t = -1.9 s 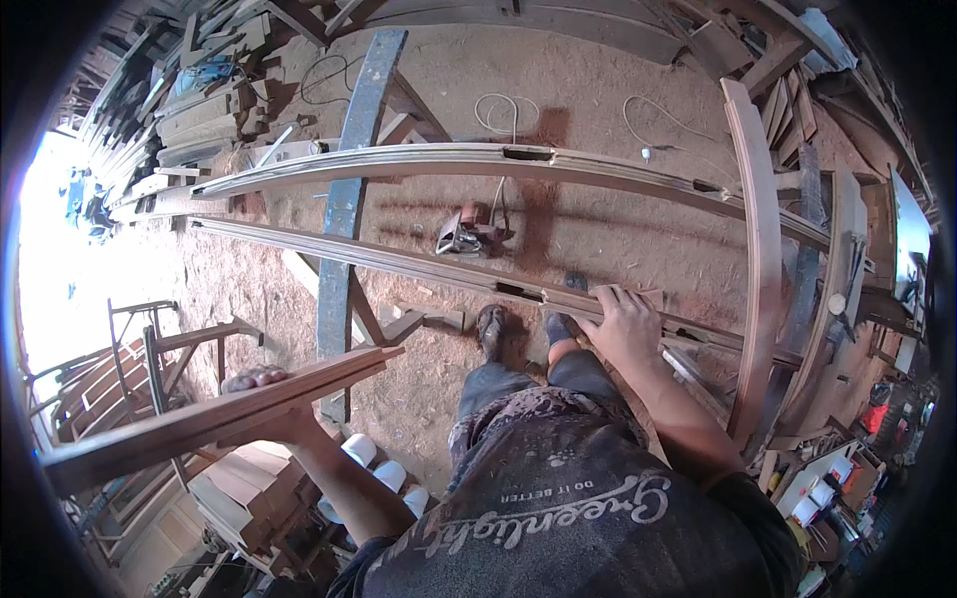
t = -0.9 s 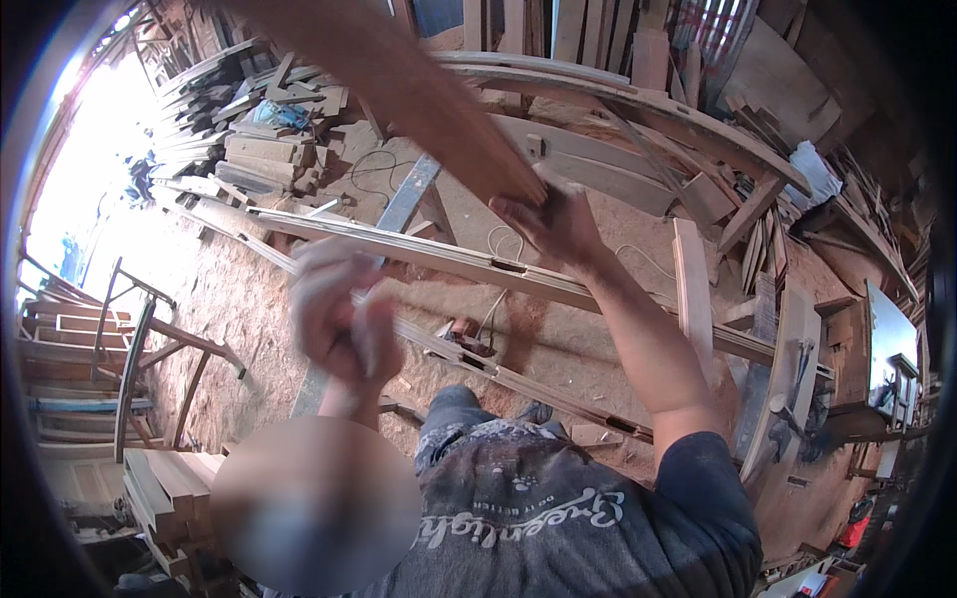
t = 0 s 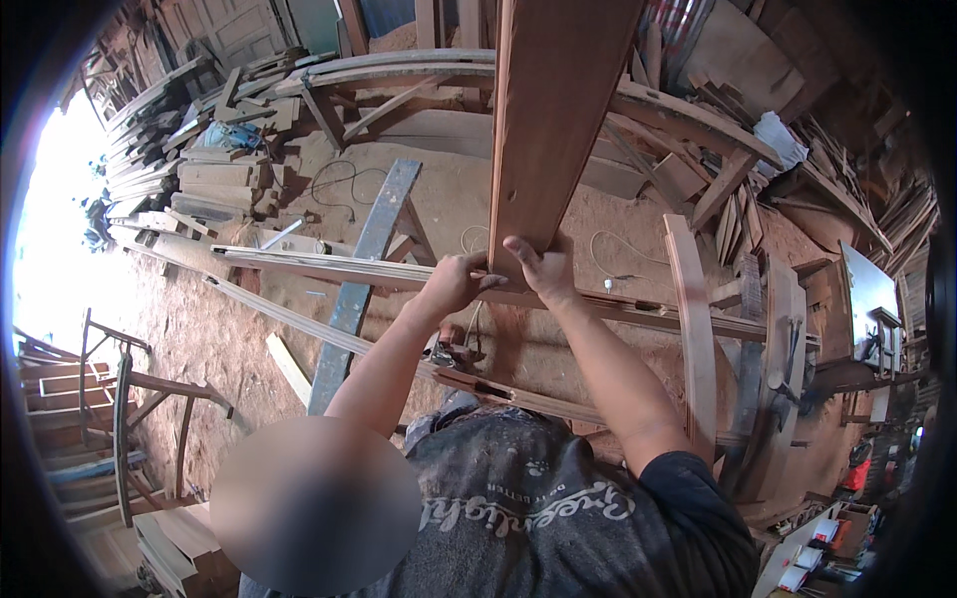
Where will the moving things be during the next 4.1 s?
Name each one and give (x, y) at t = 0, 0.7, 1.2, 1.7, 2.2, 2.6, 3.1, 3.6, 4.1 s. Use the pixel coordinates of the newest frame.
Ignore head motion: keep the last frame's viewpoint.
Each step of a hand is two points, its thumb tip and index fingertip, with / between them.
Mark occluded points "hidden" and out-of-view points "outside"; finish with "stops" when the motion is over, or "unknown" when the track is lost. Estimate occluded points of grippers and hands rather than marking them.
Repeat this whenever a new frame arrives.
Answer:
short wooden plank with tenon ends: (556, 105) (592, 103) (625, 73) (625, 82) (603, 113) (577, 181) (346, 169) (352, 332) (379, 344)
left hand: (501, 278)/(495, 259) (496, 296)/(491, 277) (502, 295)/(492, 276) (501, 295)/(496, 277) (490, 286)/(486, 217) (567, 173)/(562, 132) (256, 96)/(274, 73) (292, 356)/(304, 333) (349, 386)/(355, 391)
right hand: (505, 242)/(515, 223) (515, 301)/(523, 281) (517, 301)/(527, 284) (520, 300)/(531, 284) (546, 316)/(575, 288) (572, 429)/(593, 419) (604, 418)/(615, 409) (775, 410)/(774, 408) (779, 342)/(785, 347)

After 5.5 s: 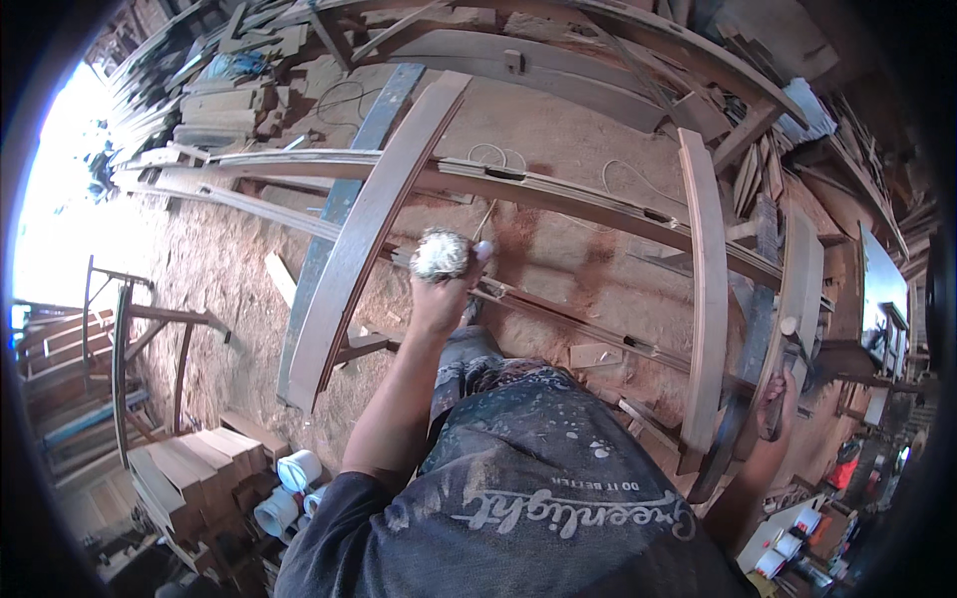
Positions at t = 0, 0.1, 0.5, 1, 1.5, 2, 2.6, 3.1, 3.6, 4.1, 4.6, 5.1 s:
chisel with frayed mushroomed handle end: (444, 262) (452, 268) (462, 289) (466, 290) (470, 276) (450, 301) (475, 311) (483, 286) (421, 272) (440, 299) (464, 288) (417, 281)
hatchet with dark steel head: (791, 363) (793, 355) (752, 262) (487, 267) (494, 234) (580, 228) (484, 270) (499, 252) (563, 211) (551, 224) (506, 242) (559, 208)
left hand: (484, 249)/(476, 261) (492, 253)/(482, 271) (499, 267)/(487, 274) (497, 263)/(497, 249) (502, 258)/(497, 254) (485, 273)/(472, 288) (507, 282)/(494, 263) (513, 271)/(511, 263) (456, 254)/(448, 256) (471, 283)/(457, 262) (491, 278)/(484, 261) (453, 254)/(446, 270)
right hand: (800, 372)/(780, 369) (801, 359)/(782, 357) (700, 308)/(696, 295) (513, 295)/(525, 256) (519, 286)/(537, 245) (559, 305)/(558, 275) (518, 303)/(525, 267) (522, 285)/(533, 257) (555, 263)/(570, 268) (543, 293)/(544, 267) (492, 299)/(487, 261) (551, 260)/(564, 280)

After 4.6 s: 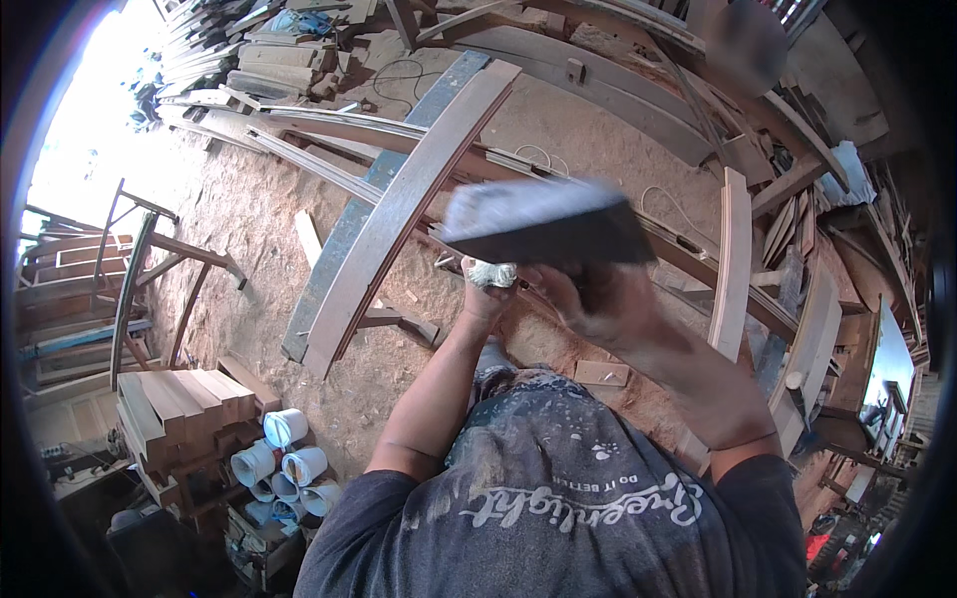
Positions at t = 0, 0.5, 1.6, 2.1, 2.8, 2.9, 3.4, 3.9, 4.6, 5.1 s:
short wooden plank with tenon ends: (395, 206) (395, 206) (395, 206) (405, 155) (401, 158) (423, 141) (420, 178) stops
chisel with frayed mushroomed handle end: (490, 277) (448, 258) (479, 259) (405, 206) (406, 8) (421, 40) (439, 152) (473, 246) (477, 277) (478, 251)
hatchet with dark steel head: (549, 229) (602, 212) (555, 199) (649, 232) (690, 342) (688, 347) (676, 343) (630, 257) (500, 252) (545, 205)
left hand: (518, 272)/(515, 255) (489, 240)/(478, 254) (513, 259)/(511, 258) (456, 211)/(411, 182) (452, 46)/(406, 28) (463, 80)/(422, 59) (463, 165)/(429, 140) (518, 246)/(508, 246) (506, 272)/(514, 251) (511, 246)/(506, 239)
right hand: (525, 280)/(524, 247) (584, 259)/(592, 284) (548, 265)/(569, 252) (620, 277)/(623, 297) (659, 358)/(650, 373) (655, 365)/(647, 380) (642, 364)/(637, 380) (598, 304)/(604, 322) (521, 293)/(531, 265) (529, 264)/(543, 238)

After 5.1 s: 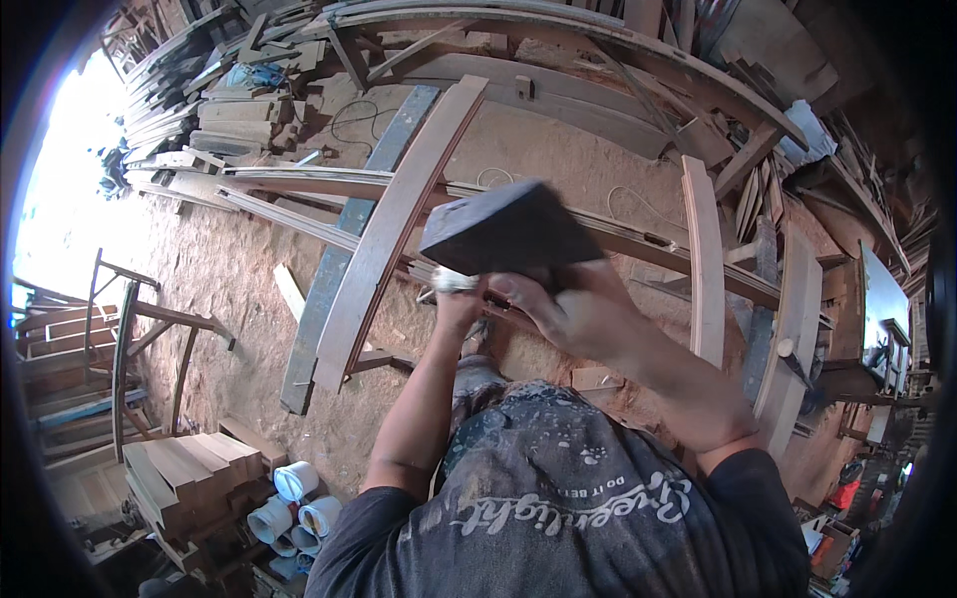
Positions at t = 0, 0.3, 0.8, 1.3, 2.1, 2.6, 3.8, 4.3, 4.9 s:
chisel with frayed mushroomed handle end: (456, 284) (470, 319) (462, 316) (448, 292) (417, 355) (512, 424) hidden (781, 392) (781, 392)
chisel with smooth round pale handle end: (792, 362) (792, 362) (792, 362) (792, 362) (792, 362) (792, 362) (772, 334) (456, 221) (449, 263)
hatchet with dark steel head: (508, 235) (547, 242) (538, 270) (542, 286) (784, 415) (781, 417) (781, 417) (777, 416) (828, 355)
left hand: (486, 273)/(481, 268) (500, 315)/(488, 292) (483, 296)/(476, 272) (483, 291)/(480, 272) (472, 350)/(437, 334) (543, 412)/(545, 381) (668, 385)/(686, 318) (483, 210)/(468, 207) (481, 272)/(478, 264)
right hand: (503, 292)/(513, 265) (522, 306)/(528, 277) (524, 320)/(535, 282) (547, 327)/(557, 308) (769, 427)/(774, 433) (663, 378)/(677, 352) (771, 341)/(791, 316) (760, 424)/(781, 420) (798, 377)/(794, 374)

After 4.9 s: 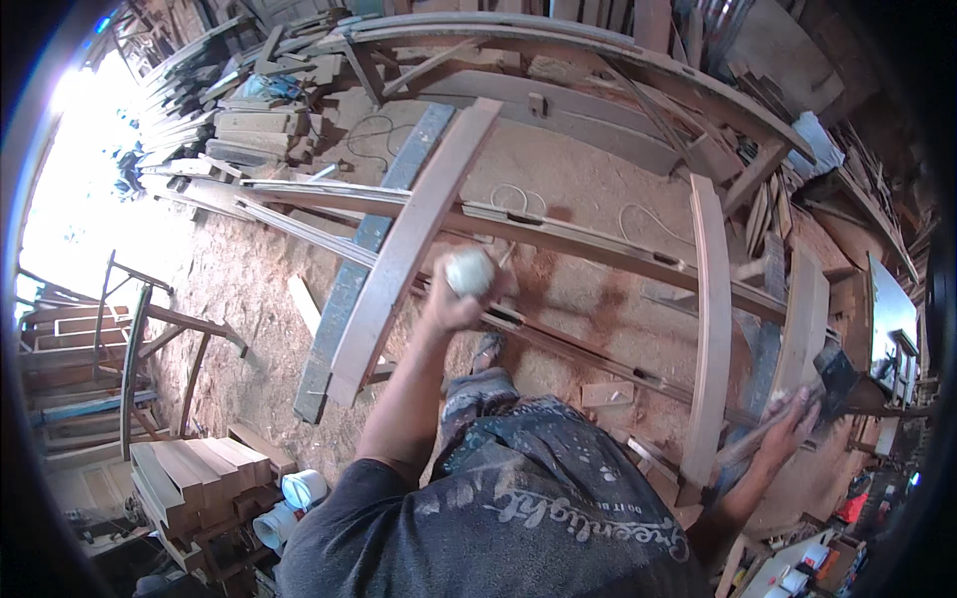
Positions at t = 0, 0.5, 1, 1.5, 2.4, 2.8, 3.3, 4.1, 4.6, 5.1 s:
chisel with smooth round pale handle end: (470, 278) (482, 302) (485, 259) (480, 280) (545, 325) (488, 266) (575, 262) (434, 277) (433, 238) (434, 284)
hatchet with dark steel head: (831, 372) (508, 272) (648, 235) (648, 234) (786, 431) (786, 430) (760, 448) hidden hidden hidden
left hand: (500, 287)/(497, 280) (515, 314)/(520, 291) (516, 264)/(512, 245) (520, 266)/(512, 275) (568, 308)/(557, 310) (526, 261)/(512, 252) (483, 269)/(475, 248) (469, 300)/(467, 286) (477, 289)/(471, 272) (471, 302)/(467, 286)
right hand: (802, 394)/(799, 391) (544, 320)/(569, 309) (637, 282)/(630, 297) (623, 292)/(618, 292) (762, 427)/(766, 428) (767, 427)/(783, 432) (551, 265)/(556, 256) (423, 284)/(438, 294) (435, 204)/(434, 251) (415, 278)/(427, 284)

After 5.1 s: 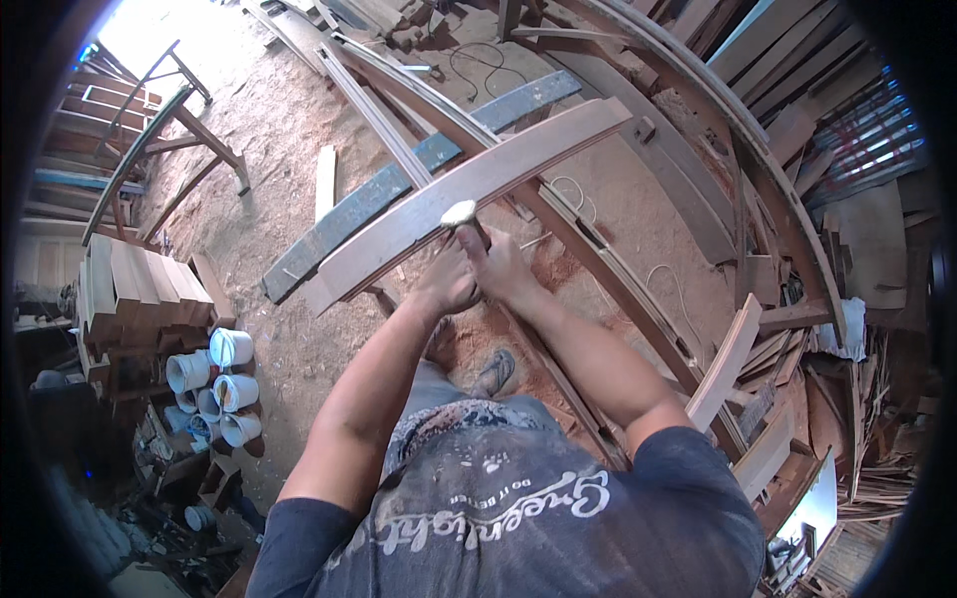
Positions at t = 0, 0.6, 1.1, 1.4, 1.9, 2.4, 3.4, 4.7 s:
chisel with smooth round pale handle end: (471, 242) (548, 284) (466, 234) (483, 194) (554, 257) (470, 228) (492, 255) (525, 280)
right hand: (458, 226)/(461, 234) (544, 300)/(519, 275) (462, 227)/(461, 229) (465, 166)/(471, 215) (564, 274)/(527, 263) (457, 208)/(466, 228) (476, 278)/(479, 250) (490, 301)/(497, 285)

